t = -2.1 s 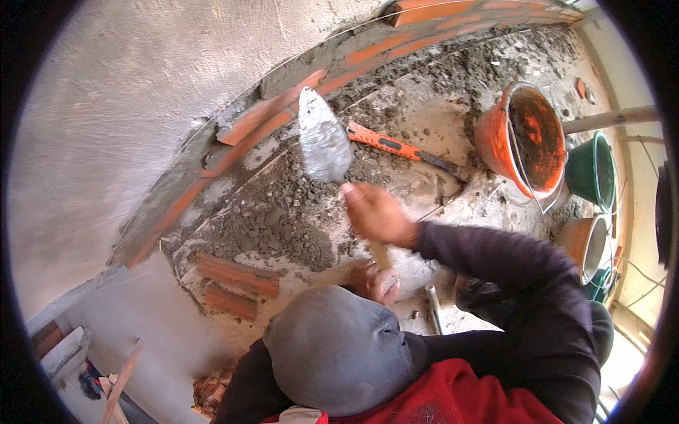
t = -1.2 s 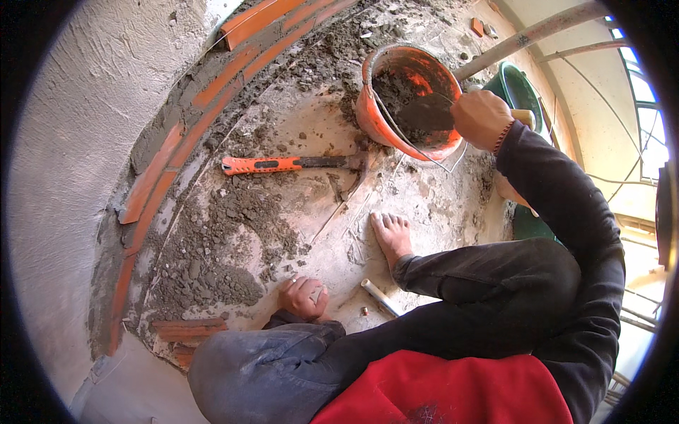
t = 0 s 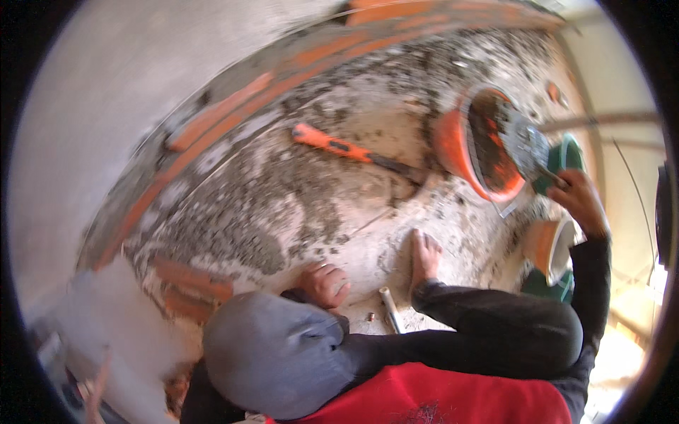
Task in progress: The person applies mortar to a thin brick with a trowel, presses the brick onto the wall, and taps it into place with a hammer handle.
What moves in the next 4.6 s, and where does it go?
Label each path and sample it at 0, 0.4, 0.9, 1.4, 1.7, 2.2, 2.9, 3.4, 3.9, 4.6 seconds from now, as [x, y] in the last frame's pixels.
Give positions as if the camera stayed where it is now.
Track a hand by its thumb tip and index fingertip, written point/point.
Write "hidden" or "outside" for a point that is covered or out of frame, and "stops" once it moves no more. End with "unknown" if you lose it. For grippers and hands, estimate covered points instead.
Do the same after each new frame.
steel trowel with wooden handle: [530, 155] [408, 205] [301, 107] [290, 86] [294, 110] [279, 116] [297, 83] [313, 81] [309, 103] [344, 84]
right hand: [554, 194]/[560, 186] [487, 192]/[470, 171] [346, 96]/[349, 84] [328, 82]/[336, 82] [342, 105]/[344, 97] [330, 129]/[328, 111] [334, 112]/[342, 100] [346, 90]/[365, 88] [349, 130]/[355, 117] [368, 112]/[374, 109]

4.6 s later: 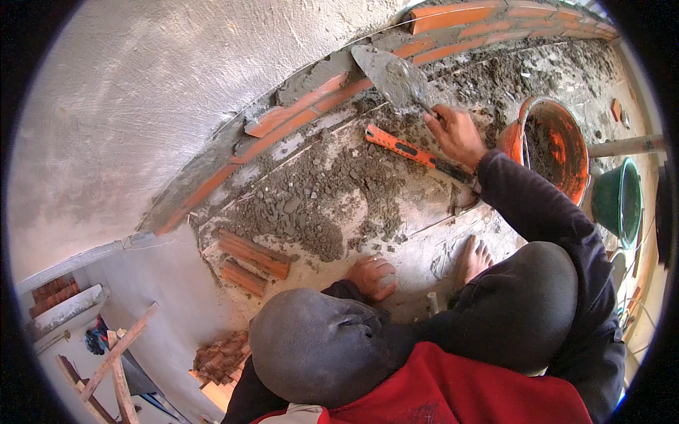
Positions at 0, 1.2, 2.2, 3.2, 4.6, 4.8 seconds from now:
steel trowel with wooden handle: [405, 89] [602, 149] [580, 179] [559, 219] [556, 260] [587, 243]
long thin orange brick: [255, 253] [260, 252] [269, 206] [556, 191] [588, 201] [583, 214]
left hand: [393, 282]/[391, 272] [267, 249]/[229, 255] [253, 214]/[279, 177] [572, 195]/[558, 173] [599, 186]/[595, 205] [597, 192]/[596, 210]
right hand: [427, 118]/[434, 115] [579, 203]/[581, 186] [553, 230]/[560, 220] [558, 255]/[561, 256] [551, 276]/[555, 271] [561, 265]/[561, 266]

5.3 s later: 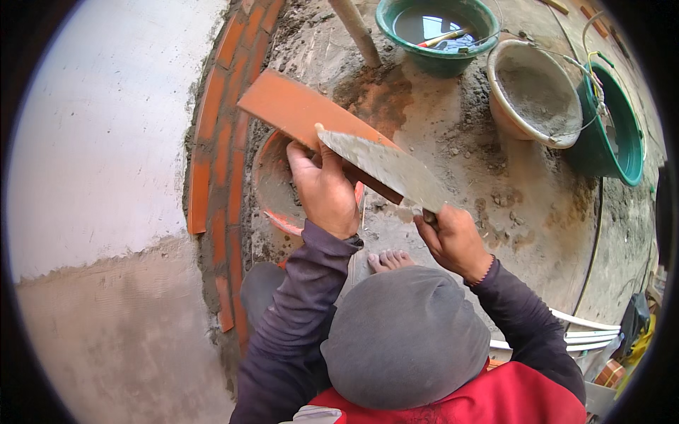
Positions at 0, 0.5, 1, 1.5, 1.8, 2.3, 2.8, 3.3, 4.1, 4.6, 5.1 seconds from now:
steel trowel with wooden handle: [405, 180] [405, 196] [419, 133] [402, 145] [453, 123] [401, 145] [385, 104] [294, 128] [327, 173] [325, 192] [275, 169]
long thin orange brick: [320, 127] [312, 137] [339, 149] [344, 164] [325, 173] [345, 174] [232, 200] [262, 222] [263, 229] [263, 230] [234, 216]
left hand: [319, 132]/[324, 130] [286, 136]/[316, 121] [304, 123]/[347, 124] [307, 144]/[363, 136] [291, 152]/[348, 140] [319, 155]/[350, 141] [201, 203]/[244, 171] [234, 232]/[253, 204] [242, 238]/[257, 209] [242, 244]/[255, 212] [225, 237]/[233, 202]
right hand: [425, 214]/[434, 213] [416, 228]/[419, 223] [421, 191]/[435, 191] [416, 185]/[428, 184] [436, 181]/[443, 184] [408, 200]/[415, 199] [409, 161]/[427, 154] [314, 122]/[320, 118] [349, 171]/[358, 162] [341, 183]/[362, 180] [330, 207]/[331, 206]

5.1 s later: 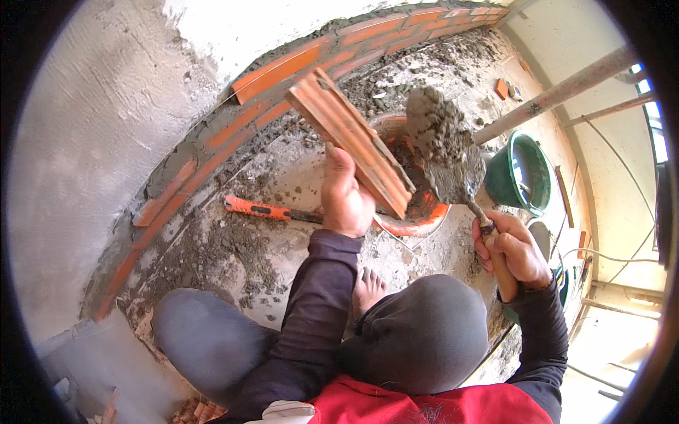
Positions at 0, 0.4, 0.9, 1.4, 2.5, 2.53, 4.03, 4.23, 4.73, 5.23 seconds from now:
steel trowel with wooden handle: [456, 170] [452, 161] [472, 162] [478, 170] [477, 183] [474, 181] [459, 153] [443, 179] [426, 199] [464, 173]
long thin orange brick: [352, 142] [402, 162] [390, 162] [385, 162] [382, 166] [381, 166] [383, 159] [375, 159] [371, 163] [329, 160]
left hand: [327, 149]/[350, 126] [382, 158]/[406, 140] [361, 154]/[392, 139] [349, 149]/[393, 138] [346, 142]/[386, 132] [344, 141]/[386, 131] [343, 138]/[382, 126] [335, 139]/[374, 126] [333, 138]/[373, 126] [290, 139]/[317, 120]
right hand: [488, 240]/[474, 235] [452, 234]/[463, 223] [486, 248]/[478, 246] [498, 226]/[497, 247] [488, 243]/[494, 250] [492, 240]/[494, 249] [514, 175]/[522, 212] [496, 208]/[503, 239] [473, 220]/[479, 249] [496, 211]/[504, 211]

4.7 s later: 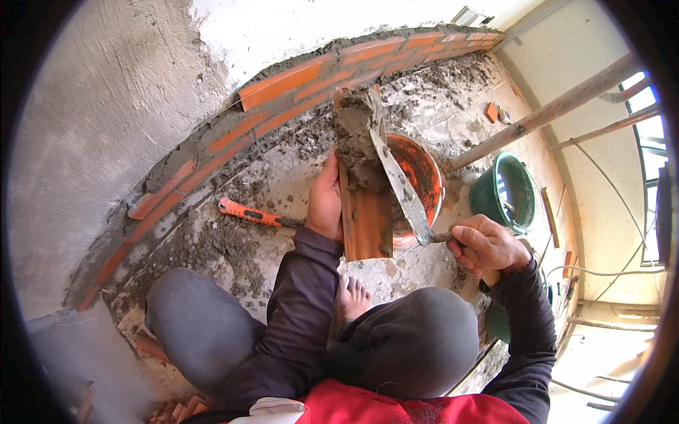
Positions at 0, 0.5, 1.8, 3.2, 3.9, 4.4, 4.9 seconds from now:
steel trowel with wooden handle: [412, 210] [450, 189] [406, 210] [446, 215] [425, 196] [440, 206] [420, 249]
long thin orange brick: [363, 174] [324, 169] [344, 177] [340, 156] [349, 162] [360, 165] [358, 170]
left hand: [330, 149]/[367, 140] [290, 147]/[316, 131] [314, 157]/[333, 145] [306, 144]/[337, 125] [318, 143]/[347, 129] [330, 140]/[368, 129] [329, 146]/[353, 135]
right hand: [455, 230]/[460, 257] [478, 224]/[486, 225] [438, 220]/[453, 231] [468, 275]/[473, 257] [478, 226]/[485, 227] [473, 223]/[467, 246] [462, 263]/[472, 281]

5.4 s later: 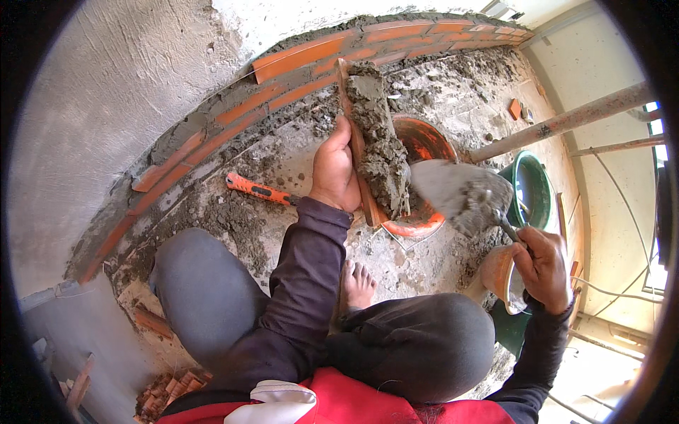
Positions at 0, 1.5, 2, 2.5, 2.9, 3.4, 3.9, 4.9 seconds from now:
steel trowel with wooden handle: [475, 201] [447, 155] [413, 188] [406, 187] stops
long thin orange brick: [372, 143] [362, 156] [323, 132] outside outside [218, 140] [212, 126] [202, 122]
left hand: [341, 114]/[375, 107] [331, 126]/[377, 123] [273, 126]/[305, 92] unknown
right hand: [515, 246]/[522, 249] [484, 180]/[492, 197] [455, 195]/[456, 182] [470, 76]/outside [387, 4]/outside [285, 126]/[278, 88] [269, 108]/[270, 76] [256, 93]/[260, 61]

